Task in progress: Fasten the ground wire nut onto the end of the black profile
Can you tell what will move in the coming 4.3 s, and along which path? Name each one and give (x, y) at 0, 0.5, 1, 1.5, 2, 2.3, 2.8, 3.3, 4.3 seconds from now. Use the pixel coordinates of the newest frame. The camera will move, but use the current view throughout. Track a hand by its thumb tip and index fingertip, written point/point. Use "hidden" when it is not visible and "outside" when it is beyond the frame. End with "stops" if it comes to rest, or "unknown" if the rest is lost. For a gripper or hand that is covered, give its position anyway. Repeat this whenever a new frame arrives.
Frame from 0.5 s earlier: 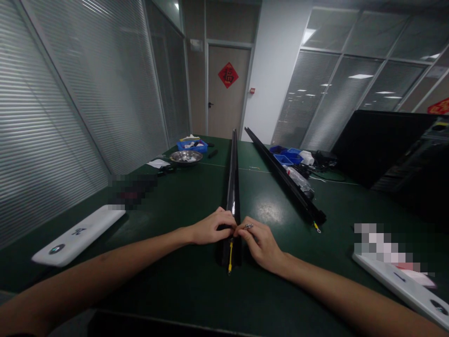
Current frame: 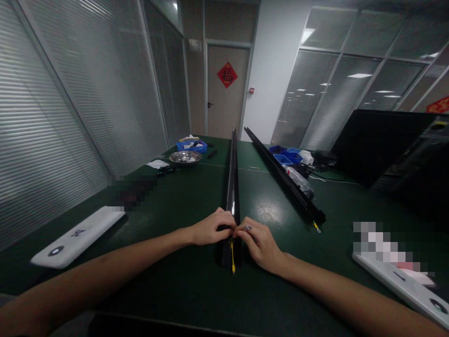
right hand: (239, 232)/(234, 239) (240, 231)/(235, 238) (241, 230)/(235, 238) (240, 232)/(235, 238) (241, 232)/(236, 240) (240, 230)/(235, 235) (241, 227)/(236, 230) stops

